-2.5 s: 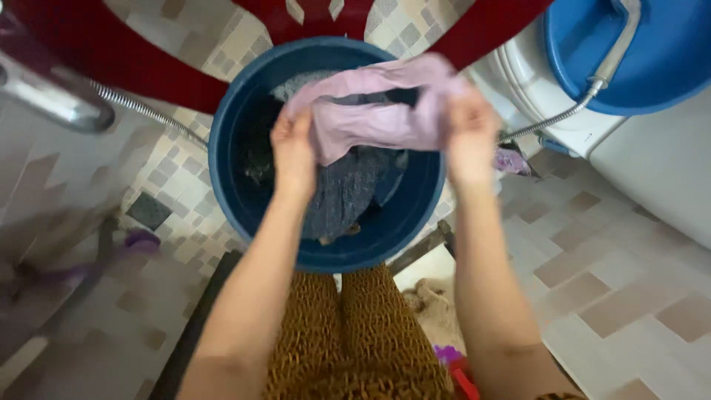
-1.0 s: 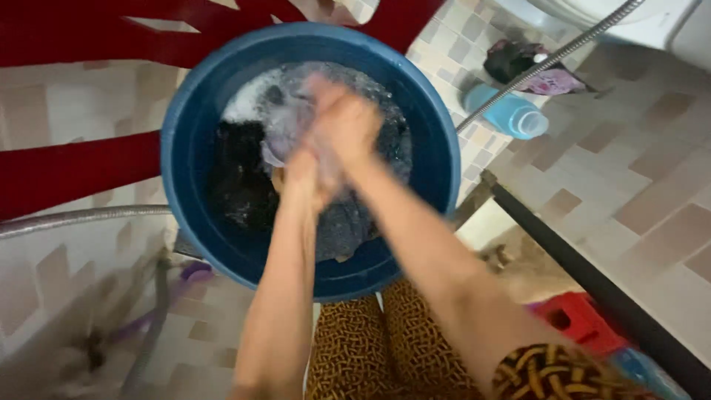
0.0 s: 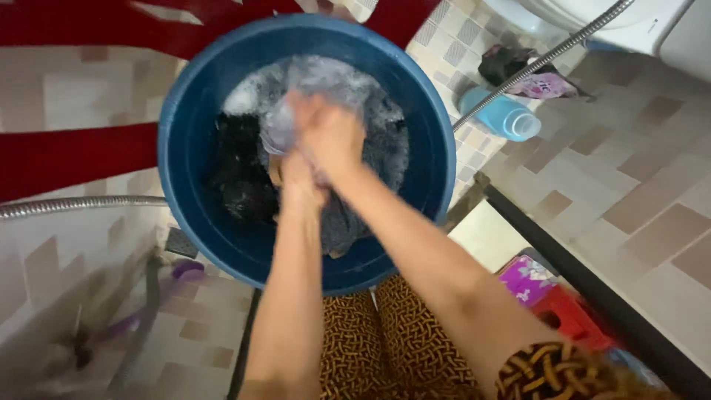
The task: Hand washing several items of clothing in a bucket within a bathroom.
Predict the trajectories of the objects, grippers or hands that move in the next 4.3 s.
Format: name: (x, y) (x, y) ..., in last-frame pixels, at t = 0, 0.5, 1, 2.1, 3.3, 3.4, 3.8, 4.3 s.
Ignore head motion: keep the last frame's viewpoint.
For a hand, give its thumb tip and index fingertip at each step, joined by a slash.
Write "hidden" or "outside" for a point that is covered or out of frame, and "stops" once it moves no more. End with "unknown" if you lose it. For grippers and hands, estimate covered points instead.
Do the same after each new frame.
pink underwear: (311, 150) (316, 124) (338, 170) (325, 183) (381, 147) (498, 57) hidden hidden
lavender underwear: (278, 128) (278, 128) (278, 128) (278, 128) (278, 128) (308, 142) (313, 201) (121, 352)
left hand: (311, 134)/(326, 127) (281, 141)/(279, 132) (314, 139)/(299, 125) (331, 162)/(335, 161) (293, 138)/(276, 119) (296, 140)/(276, 120) (310, 148)/(308, 135) (177, 189)/(176, 194)
right hand: (294, 123)/(306, 125) (340, 107)/(353, 94) (310, 107)/(321, 118) (303, 117)/(316, 132) (396, 89)/(381, 103) (548, 10)/(509, 18) (466, 82)/(448, 43) (405, 96)/(398, 84)

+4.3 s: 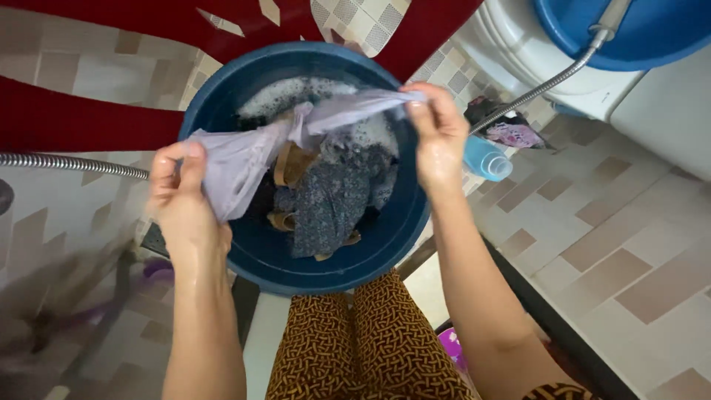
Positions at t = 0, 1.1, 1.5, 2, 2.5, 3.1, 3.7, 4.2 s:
lavender underwear: (261, 150) (339, 152) (311, 191) (303, 188) (308, 212) (309, 219) (275, 182) (318, 135)
left hand: (199, 150)/(197, 154) (204, 132)/(248, 115) (257, 221)/(260, 214) (231, 210)/(241, 202) (248, 230)/(257, 225) (262, 272)/(267, 264) (252, 188)/(213, 133) (285, 135)/(236, 93)
right hand: (412, 101)/(407, 90) (521, 115)/(523, 115) (363, 234)/(369, 233) (406, 220)/(403, 210) (355, 306)/(348, 292) (335, 260)/(337, 233) (372, 167)/(374, 164) (365, 119)/(373, 106)

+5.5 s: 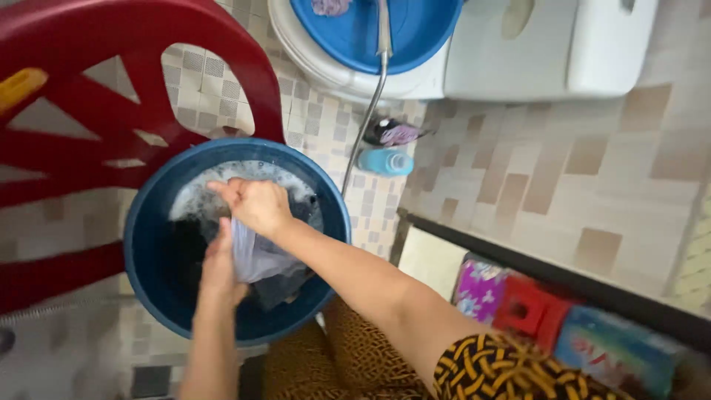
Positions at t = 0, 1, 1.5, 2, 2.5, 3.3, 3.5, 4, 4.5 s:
lavender underwear: (258, 250) (161, 186) (186, 202) (222, 197) (250, 192) (211, 171) (206, 215) (247, 201) (227, 198)
left hand: (232, 225)/(250, 217) (175, 158)/(206, 153) unknown
right hand: (221, 187)/(237, 196) (152, 251)/(146, 227) (119, 78)/(132, 93) (107, 154)/(100, 121) (273, 103)/(279, 126) (228, 172)/(227, 159) (199, 229)/(205, 221) (230, 160)/(239, 165) (211, 213)/(222, 207)

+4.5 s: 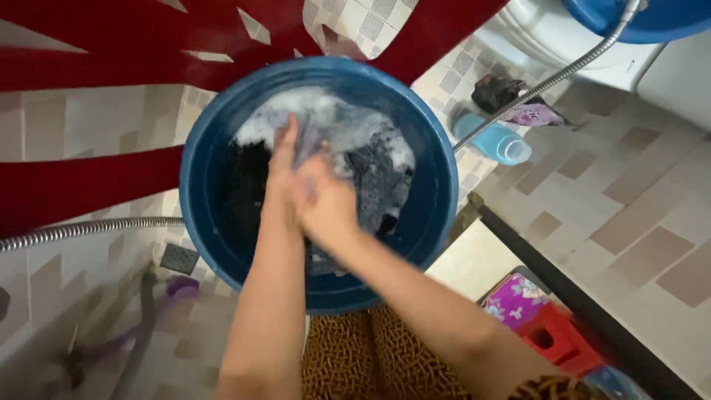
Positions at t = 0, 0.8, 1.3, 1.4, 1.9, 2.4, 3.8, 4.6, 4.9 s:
lavender underwear: (309, 150) (309, 117) (332, 171) (300, 141) (312, 112) (337, 155) hidden outside hidden
blue-gray patterned garment: (372, 189) (372, 189) (372, 189) (372, 189) (372, 189) (372, 189) (372, 189) (372, 189) (293, 174)
left hand: (289, 115)/(306, 123) (288, 118)/(276, 111) (312, 141)/(322, 132) (306, 133)/(321, 123) (281, 110)/(283, 105) (321, 117)/(337, 111) (628, 346)/(646, 218) (283, 202)/(253, 153) (262, 208)/(265, 201)
right hand: (291, 168)/(304, 163) (338, 110)/(355, 103) (308, 113)/(325, 113) (294, 126)/(311, 132) (341, 108)/(353, 99) (336, 83)/(351, 101) outside outside (347, 154)/(324, 109)

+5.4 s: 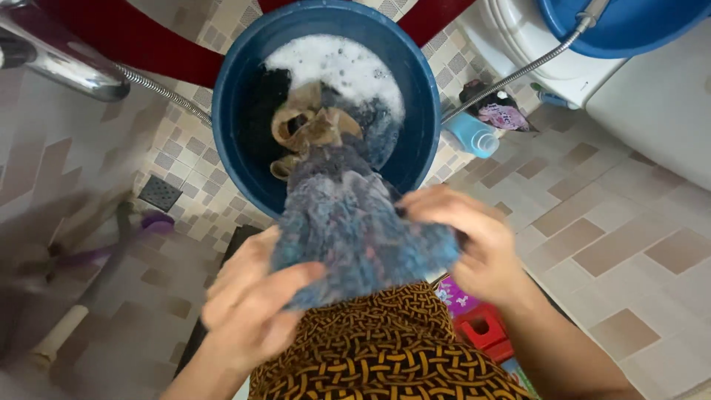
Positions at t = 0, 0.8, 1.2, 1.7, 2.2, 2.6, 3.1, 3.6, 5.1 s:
blue-gray patterned garment: (350, 233) (356, 94) (361, 102) (339, 79) (353, 89) (372, 57) (352, 132) (337, 92) (339, 78)
left hand: (302, 271)/(308, 253) (342, 87)/(335, 79) (332, 81)/(326, 83) (313, 101)/(307, 97) (341, 121)/(336, 113) (330, 96)/(327, 55) (334, 117)/(325, 100) (310, 96)/(323, 104) (346, 82)/(318, 96)
right hand: (407, 237)/(403, 211) (352, 95)/(355, 82) (367, 105)/(376, 80) (330, 70)/(337, 64) (354, 66)/(359, 74) (378, 77)/(381, 69) (358, 100)/(366, 70) (333, 69)/(348, 70) (357, 88)/(357, 68)

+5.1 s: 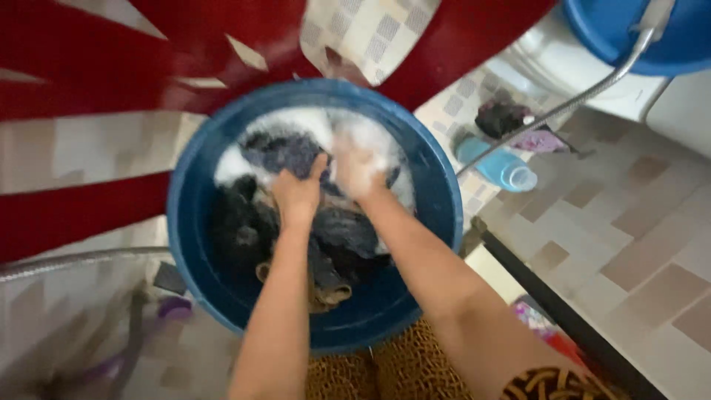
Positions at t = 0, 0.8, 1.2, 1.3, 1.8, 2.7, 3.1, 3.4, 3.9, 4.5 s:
blue-gray patterned garment: (311, 172) (312, 181) (341, 195) (337, 192) (336, 219) (317, 197) (305, 211) (321, 222) (338, 186) (343, 220)
left hand: (327, 159)/(300, 175) (309, 181)/(303, 167) (344, 232)/(327, 217) (319, 211)/(303, 181) (340, 173)/(325, 143) (298, 187)/(319, 173) (283, 188)/(308, 183) (327, 220)/(335, 217) (291, 199)/(291, 164) (339, 190)/(315, 156)
right hand: (341, 157)/(337, 137) (298, 175)/(311, 168) (352, 131)/(328, 136) (367, 147)/(356, 138) (341, 175)/(343, 162) (300, 217)/(294, 203) (283, 247)/(291, 231) (333, 162)/(335, 163) (417, 141)/(388, 131) (346, 174)/(358, 144)

